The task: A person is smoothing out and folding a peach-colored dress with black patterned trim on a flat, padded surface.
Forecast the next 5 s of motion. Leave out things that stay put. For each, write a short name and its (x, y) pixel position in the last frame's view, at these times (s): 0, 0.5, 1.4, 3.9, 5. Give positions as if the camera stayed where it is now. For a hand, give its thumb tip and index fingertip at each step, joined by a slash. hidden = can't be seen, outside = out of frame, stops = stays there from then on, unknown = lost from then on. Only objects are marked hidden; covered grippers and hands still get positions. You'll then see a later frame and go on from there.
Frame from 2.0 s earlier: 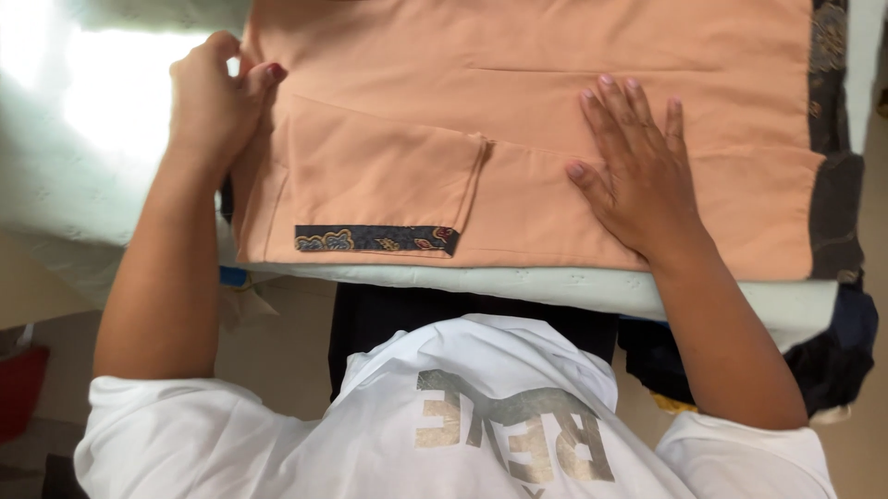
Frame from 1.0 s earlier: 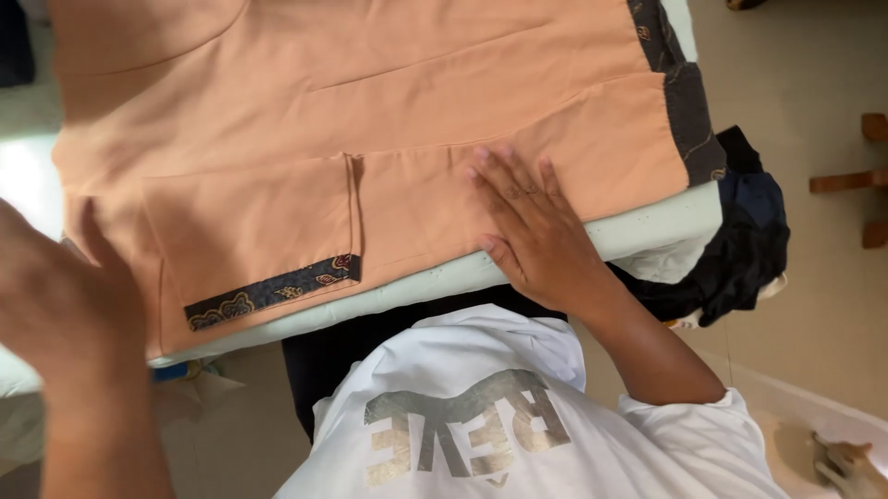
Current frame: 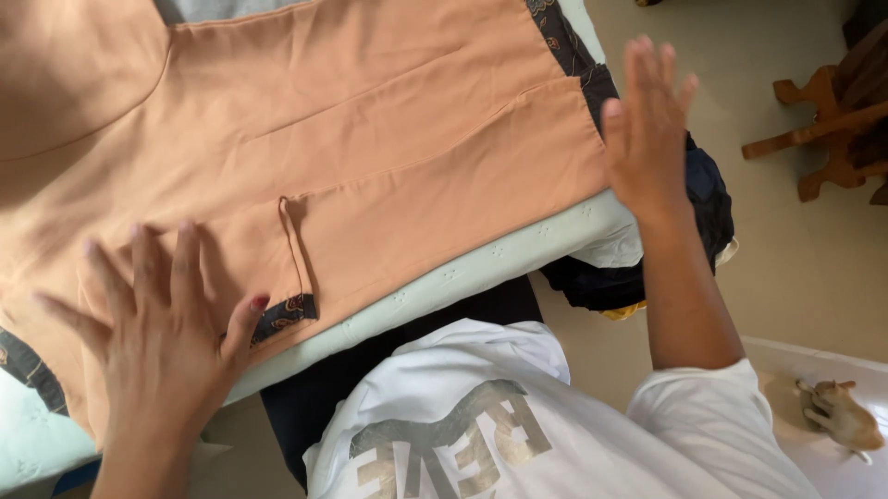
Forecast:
left hand: (257, 296)/(197, 221) (142, 232)/(70, 184) (163, 172)/(108, 111) (144, 153)/(58, 92) outside
right hand: (605, 103)/(622, 52) (514, 69)/(505, 15) (423, 17)/outside (443, 21)/outside unknown

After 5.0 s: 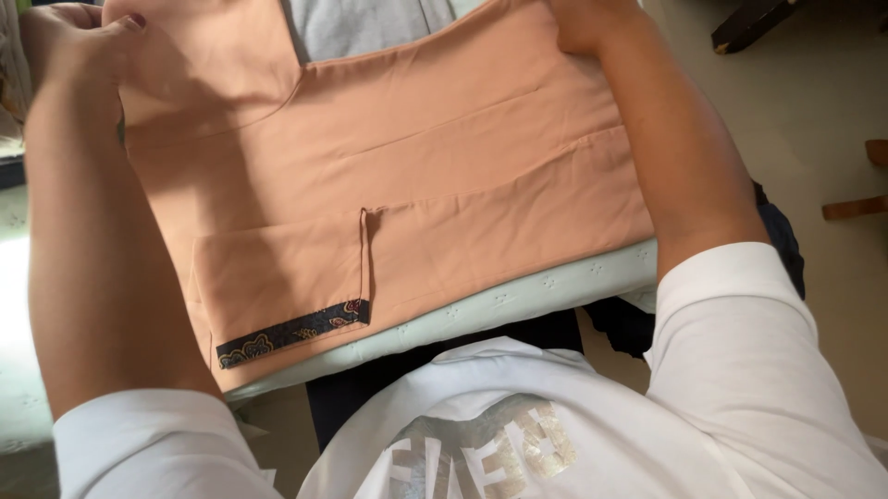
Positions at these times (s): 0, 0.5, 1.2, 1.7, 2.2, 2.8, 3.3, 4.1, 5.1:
peach dress with black patterned trim: (388, 173) (396, 189) (411, 220) (406, 224) (413, 236) (395, 224) (390, 225) (390, 225) (396, 235)

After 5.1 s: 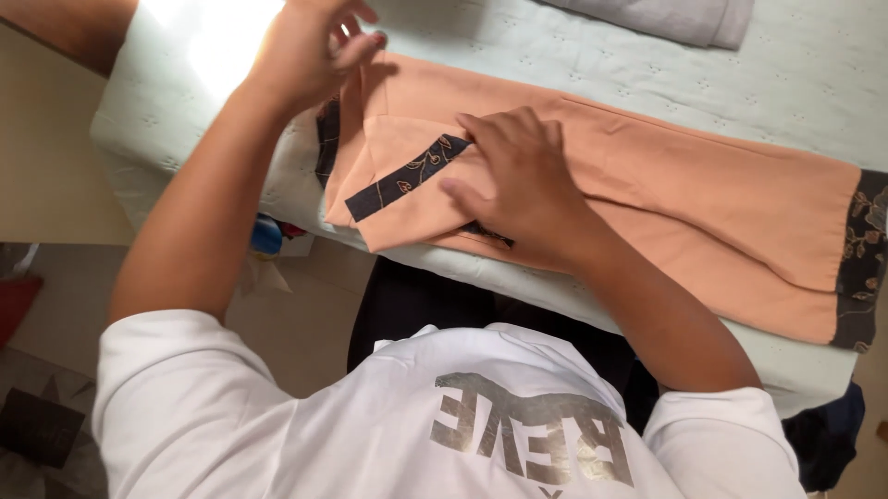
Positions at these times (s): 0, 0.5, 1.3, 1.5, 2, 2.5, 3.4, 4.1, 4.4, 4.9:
left hand: (384, 38)/(375, 24) (477, 157)/(524, 124) (427, 103)/(438, 110) (422, 103)/(398, 112) (408, 89)/(384, 73) (484, 152)/(485, 81) (549, 197)/(561, 120) (637, 237)/(689, 182) (626, 255)/(691, 213) (619, 260)/(688, 213)
right hand: (445, 184)/(460, 122) (461, 235)/(447, 247) (532, 107)/(536, 70) (534, 117)/(541, 77) (541, 132)/(531, 94) (473, 172)/(480, 113) (621, 200)/(635, 143) (739, 191)/(763, 142) (842, 204)/(879, 168) (734, 196)/(757, 147)

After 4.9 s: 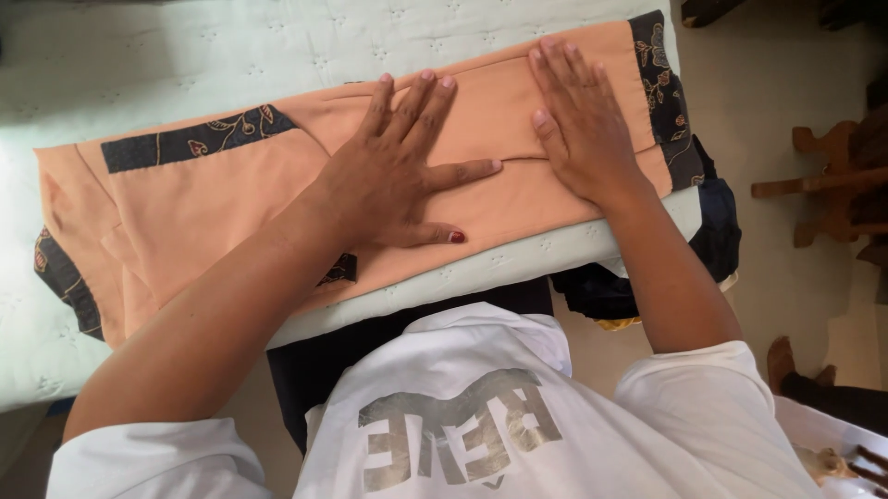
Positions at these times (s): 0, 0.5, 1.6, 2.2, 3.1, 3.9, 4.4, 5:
peach dress with black patterned trim: (382, 183) (382, 183) (405, 177) stops
left hand: (466, 238)/(501, 160) (449, 154)/(482, 142) (446, 185)/(452, 177) (451, 185)/(408, 89) (494, 292)/(494, 215) (239, 354)/(207, 339) (334, 329)/(325, 267) (306, 286)/(273, 212)
right hand: (538, 112)/(533, 54) (610, 91)/(620, 37) (614, 91)/(623, 37) (478, 137)/(462, 75) (504, 239)/(489, 187) (518, 259)/(505, 200) (415, 324)/(378, 262) (347, 344)/(310, 303)

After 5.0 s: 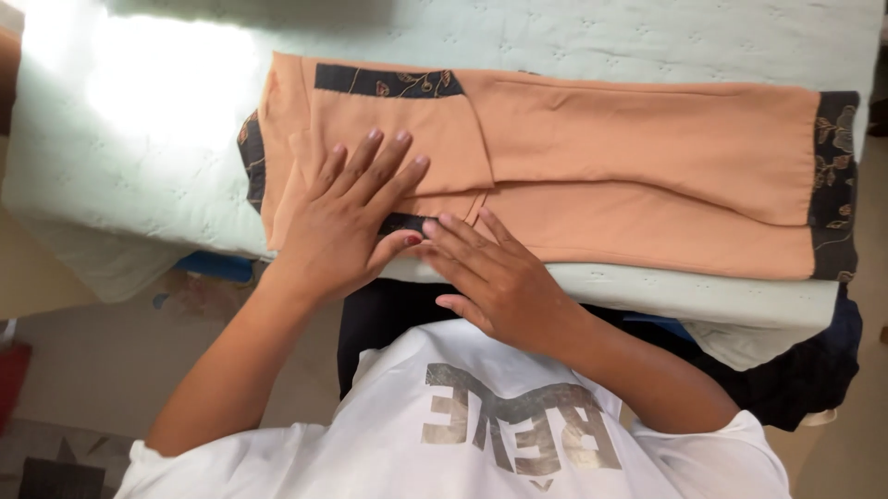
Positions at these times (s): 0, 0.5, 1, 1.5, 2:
left hand: (420, 233)/(423, 160) (464, 158)/(467, 78) (462, 158)/(467, 80) (652, 277)/(671, 173) (658, 276)/(679, 192)
right hand: (433, 298)/(421, 247) (536, 148)/(548, 81) (778, 143)/(817, 97) (740, 122)/(757, 67) (820, 142)/outside

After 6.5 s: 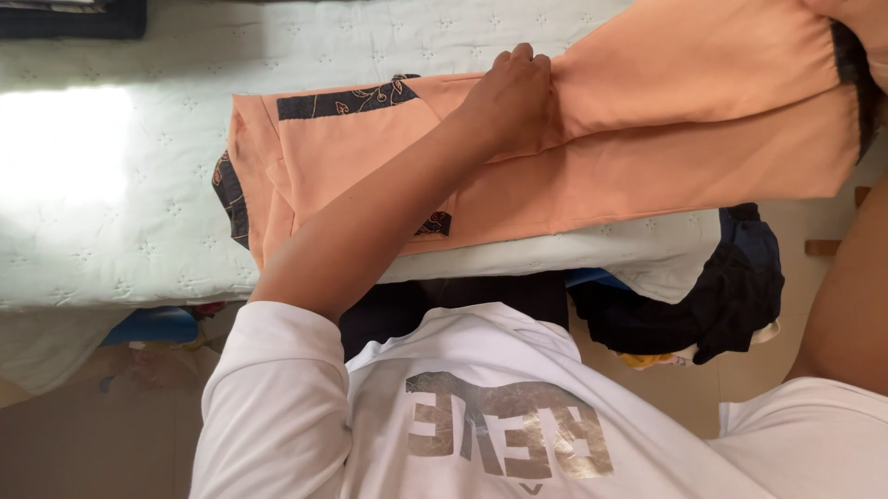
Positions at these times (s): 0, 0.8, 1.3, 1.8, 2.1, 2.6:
peach dress with black patterned trim: (541, 150) (467, 166) (391, 183) (392, 170) stops
left hand: (548, 118)/(537, 94) (311, 30)/(414, 68) (210, 92)/(321, 136) (302, 167)/(299, 162) (287, 149)/(290, 167) (268, 55)/(257, 81)

